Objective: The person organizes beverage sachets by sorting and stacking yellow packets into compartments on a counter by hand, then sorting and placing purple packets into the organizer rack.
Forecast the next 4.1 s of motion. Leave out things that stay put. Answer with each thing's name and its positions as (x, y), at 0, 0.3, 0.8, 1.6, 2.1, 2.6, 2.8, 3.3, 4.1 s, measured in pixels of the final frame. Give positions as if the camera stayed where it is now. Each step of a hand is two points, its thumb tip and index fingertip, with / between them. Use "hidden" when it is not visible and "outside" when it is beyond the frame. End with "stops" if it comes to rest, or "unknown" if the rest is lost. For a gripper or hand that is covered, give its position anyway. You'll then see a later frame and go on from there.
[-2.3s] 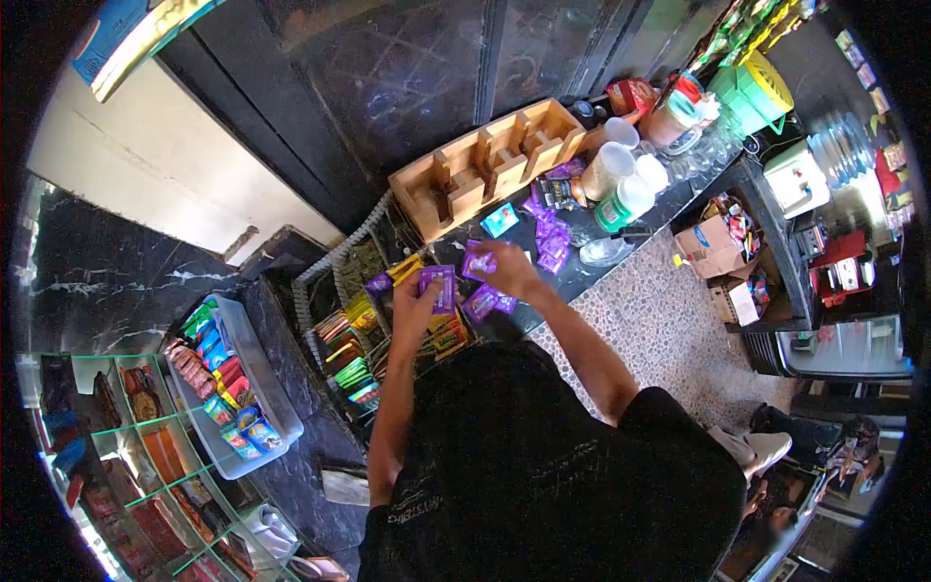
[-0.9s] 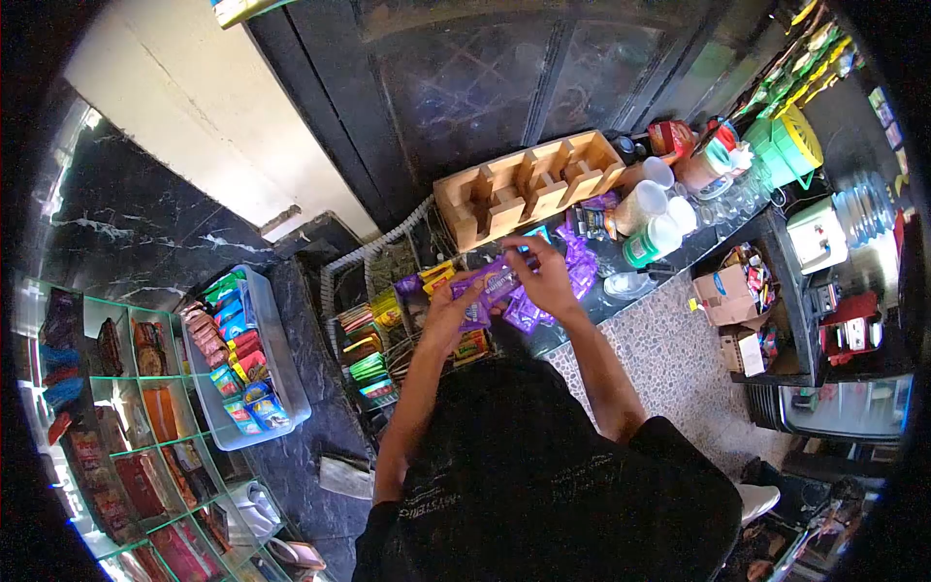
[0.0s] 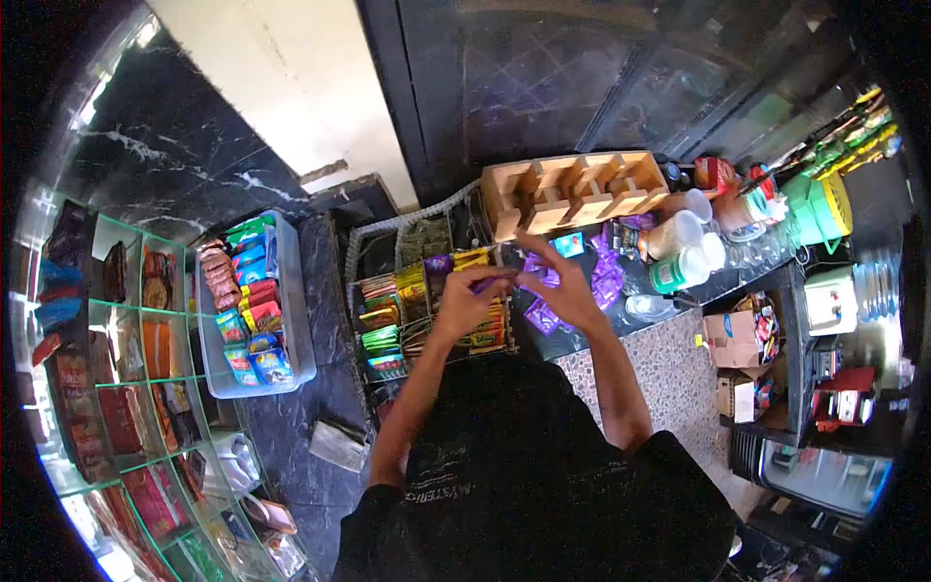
purple drink sachet stack: (495, 282) (501, 283) (490, 286) (480, 295) (483, 307) (490, 298) (492, 295) (482, 291) (476, 307)
left hand: (502, 276)/(506, 271) (498, 283)/(498, 276) (478, 274)/(488, 276) (491, 288)/(490, 258) (477, 276)/(487, 258) (505, 299)/(503, 277) (511, 297)/(512, 287) (509, 296)/(503, 285) (500, 330)/(493, 310)
right hand: (526, 272)/(529, 237) (524, 283)/(527, 276) (532, 269)/(532, 260) (499, 291)/(499, 247) (490, 331)/(474, 270) (498, 324)/(494, 272) (501, 325)/(495, 272) (501, 316)/(481, 265) (484, 302)/(477, 295)

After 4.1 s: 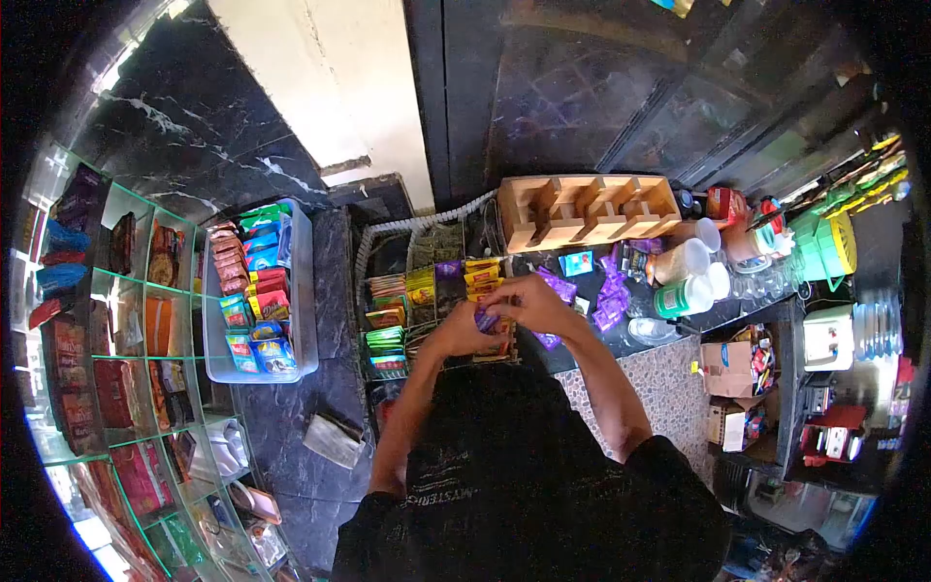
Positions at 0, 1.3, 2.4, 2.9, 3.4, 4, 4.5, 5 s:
purple drink sachet stack: (486, 316) (448, 279) (443, 275) (446, 273) stops
purple drink sachet strip: (557, 285) (557, 285) (557, 285) (557, 285) (557, 285) (552, 285) (550, 275) (518, 271)
left hand: (507, 340)/(501, 321) (437, 274)/(446, 268) (433, 278)/(443, 275) (441, 276)/(449, 267) (438, 281)/(446, 281) (442, 279)/(447, 279) (469, 268)/(465, 264) (483, 258)/(503, 259)
right hand: (495, 312)/(489, 305) (456, 270)/(454, 267) (447, 267)/(444, 261) (447, 268)/(445, 258) (540, 261)/(545, 249) (546, 300)/(560, 275) (549, 271)/(553, 265) (514, 288)/(524, 245)

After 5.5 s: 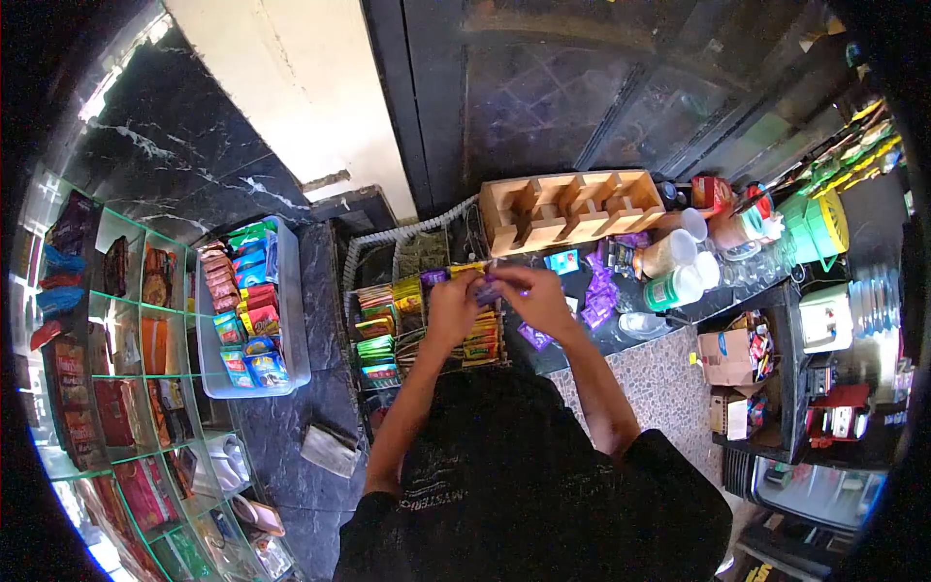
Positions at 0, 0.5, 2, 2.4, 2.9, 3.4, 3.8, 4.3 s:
left hand: (478, 279)/(481, 277) (488, 287)/(489, 284) (476, 272)/(487, 263) (476, 273)/(481, 268) (492, 287)/(493, 277) (485, 283)/(487, 267) (457, 269)/(478, 259) (480, 281)/(490, 272)
right hand: (498, 286)/(498, 269) (509, 278)/(508, 272) (513, 269)/(510, 265) (496, 282)/(494, 244) (504, 279)/(504, 257) (519, 263)/(520, 249) (517, 264)/(513, 253) (496, 274)/(495, 262)

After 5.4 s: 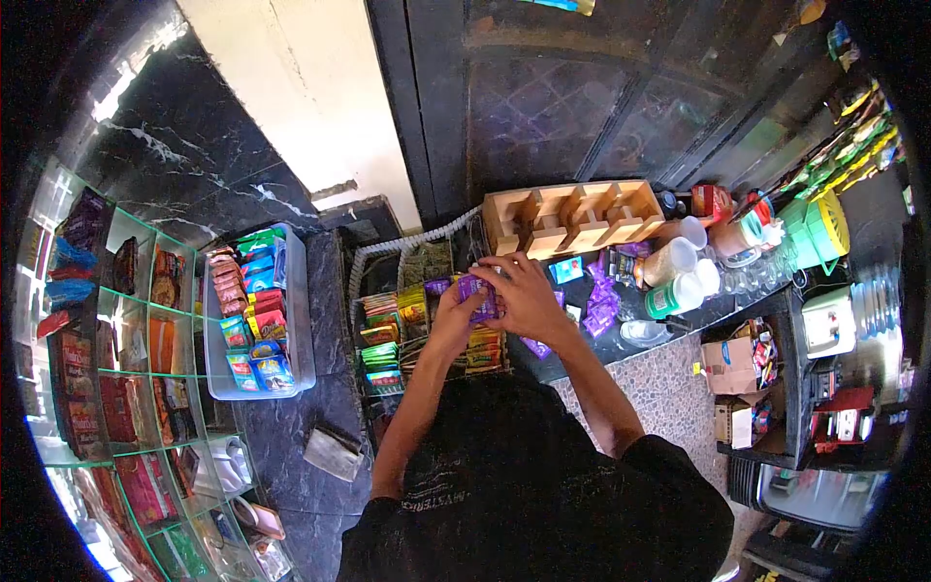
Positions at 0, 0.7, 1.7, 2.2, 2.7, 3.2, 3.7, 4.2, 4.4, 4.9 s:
purple drink sachet strip: (477, 297) (468, 295) (480, 312) (460, 295) (467, 298) (461, 297) (478, 311) (473, 311) (462, 289) (435, 299)
left hand: (483, 290)/(486, 281) (486, 288)/(491, 289) (497, 327)/(493, 319) (487, 307)/(488, 302) (486, 302)/(488, 289) (486, 298)/(483, 282) (499, 319)/(496, 313) (490, 319)/(485, 306) (433, 287)/(426, 276) (433, 298)/(440, 298)
right hand: (490, 322)/(476, 269) (482, 326)/(467, 269) (487, 315)/(484, 304) (481, 303)/(464, 272) (485, 330)/(462, 273) (479, 325)/(454, 277) (489, 309)/(480, 297) (480, 310)/(476, 300) (468, 290)/(466, 280) (447, 294)/(446, 290)

